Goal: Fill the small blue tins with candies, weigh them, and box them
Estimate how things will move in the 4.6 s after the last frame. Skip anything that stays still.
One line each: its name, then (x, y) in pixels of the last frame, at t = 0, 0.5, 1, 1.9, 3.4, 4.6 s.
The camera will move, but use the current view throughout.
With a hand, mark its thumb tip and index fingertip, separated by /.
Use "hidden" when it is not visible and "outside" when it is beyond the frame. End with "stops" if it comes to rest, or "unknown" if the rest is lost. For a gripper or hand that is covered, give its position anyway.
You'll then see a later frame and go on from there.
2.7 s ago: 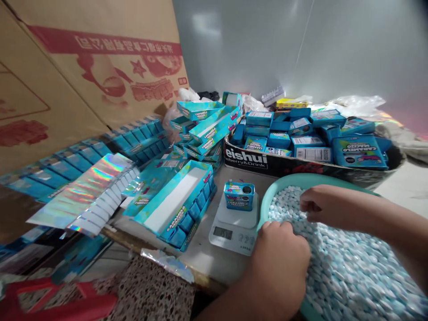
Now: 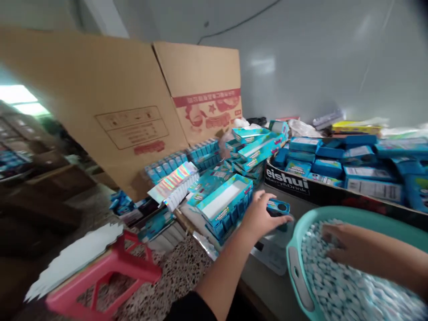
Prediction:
small blue candy tin: (278, 213) (242, 166) (238, 170) (244, 177) (240, 175) (240, 175)
small blue candy tin: (419, 193) (419, 193) (419, 193) (419, 193) hidden (333, 207)
left hand: (293, 219)/(277, 198) (252, 167)/(245, 158) (245, 173)/(245, 164) (249, 183)/(246, 167) (267, 218)/(259, 185) (356, 215)/(330, 196)

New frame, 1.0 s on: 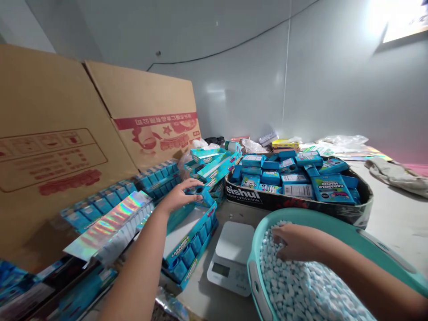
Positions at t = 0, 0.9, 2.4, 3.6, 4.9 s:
small blue candy tin: (197, 193) (204, 199) (201, 198) stops
small blue candy tin: (331, 189) (331, 189) hidden (276, 214) (283, 217)
left hand: (203, 196)/(204, 186) (210, 204)/(206, 188) (219, 243)/(212, 209) (288, 216)/(272, 204) (293, 228)/(283, 207)

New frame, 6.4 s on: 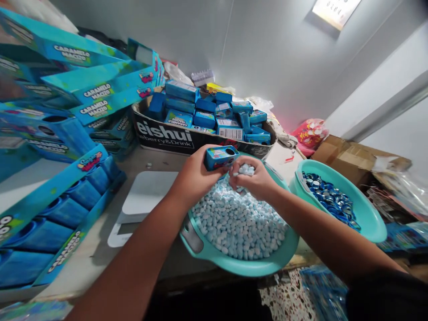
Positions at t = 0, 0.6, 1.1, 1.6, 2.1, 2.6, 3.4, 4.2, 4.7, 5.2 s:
small blue candy tin: (221, 159) (227, 165) (232, 169) (232, 170) (231, 171) stops
handful of blue and white candies: (245, 170) (258, 147) (252, 148) (249, 151) (248, 150) (246, 151) (245, 148) (245, 150) (240, 150) (244, 148)
left hand: (228, 171)/(224, 152) (231, 175)/(230, 156) (234, 181)/(235, 156) (234, 182)/(235, 163) (233, 180)/(233, 164) stops
right hand: (230, 180)/(236, 174) (254, 125)/(263, 125) (252, 129)/(260, 130) (247, 134)/(256, 133) (246, 137)/(255, 135) (245, 139)/(253, 136) (248, 132)/(253, 136) (251, 134)/(247, 113) (251, 137)/(240, 108) (251, 145)/(237, 142)

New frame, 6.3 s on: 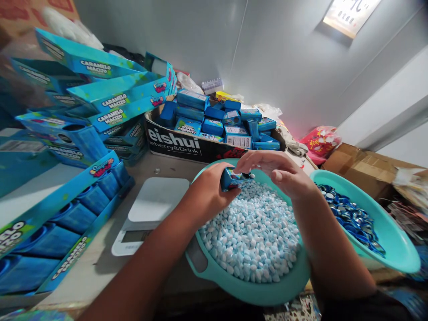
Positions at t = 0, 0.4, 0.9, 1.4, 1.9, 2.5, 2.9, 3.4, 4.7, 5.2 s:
small blue candy tin: (236, 179) (236, 179) (236, 178) (236, 178) (233, 175) (234, 177) (235, 177) (230, 173) (225, 172) (225, 173)
left hand: (238, 189)/(240, 173) (238, 188)/(239, 173) (239, 187)/(236, 171) (239, 189)/(237, 173) (235, 185)/(233, 164) (235, 187)/(239, 169) (235, 185)/(235, 163) (234, 181)/(229, 156) (231, 177)/(223, 152) (231, 177)/(223, 152)
right hand: (273, 176)/(242, 173) (280, 172)/(242, 172) (303, 164)/(238, 156) (298, 176)/(234, 141) (245, 164)/(241, 166) (243, 169)/(243, 173) (241, 159)/(243, 169) (240, 156)/(240, 164) unknown

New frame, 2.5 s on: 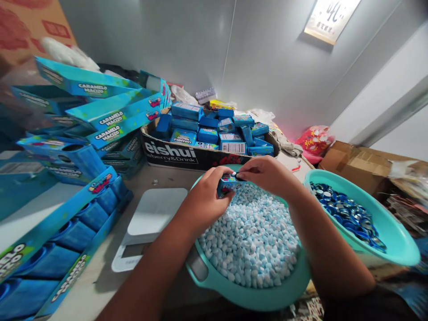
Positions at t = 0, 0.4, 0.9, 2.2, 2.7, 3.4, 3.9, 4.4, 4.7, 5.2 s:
small blue candy tin: (230, 184) (231, 183) (226, 179) (221, 179) (221, 180) (220, 180) (219, 178) (218, 175) (215, 170) (212, 166)
handful of blue and white candies: hidden hidden hidden hidden hidden hidden hidden hidden (234, 196) (238, 182)
left hand: (231, 193)/(235, 176) (231, 191)/(230, 170) (231, 187)/(224, 163) (227, 184)/(218, 160) (227, 184)/(218, 160) (226, 184)/(218, 160) (227, 182)/(216, 158) (225, 180)/(214, 157) (224, 177)/(211, 154) (224, 172)/(201, 143)
right hand: (239, 175)/(238, 179) (236, 165)/(238, 175) (235, 163)/(236, 170) unknown

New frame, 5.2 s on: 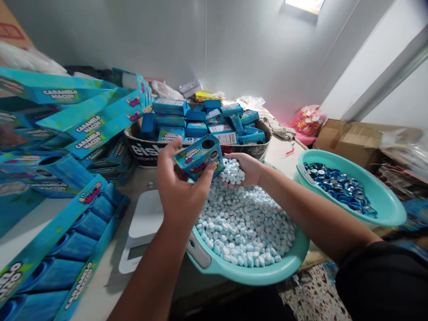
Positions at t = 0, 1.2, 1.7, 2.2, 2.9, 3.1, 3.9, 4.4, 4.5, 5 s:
small blue candy tin: (200, 159) (235, 188) (236, 188) (231, 184) (230, 184) (229, 184) (223, 171) (216, 168) stops
handful of blue and white candies: (232, 172) (246, 153) (247, 153) (245, 156) (241, 163) (240, 166) hidden hidden hidden hidden
left hand: (214, 164)/(184, 138) (239, 195)/(234, 177) (240, 195)/(235, 178) (236, 193)/(230, 180) (234, 189)/(234, 176) (234, 188)/(235, 177) (227, 179)/(220, 164) (221, 175)/(224, 162) (221, 174)/(222, 162) (220, 175)/(219, 160)
right hand: (223, 156)/(215, 166) (246, 137)/(236, 138) (247, 130)/(238, 137) unknown

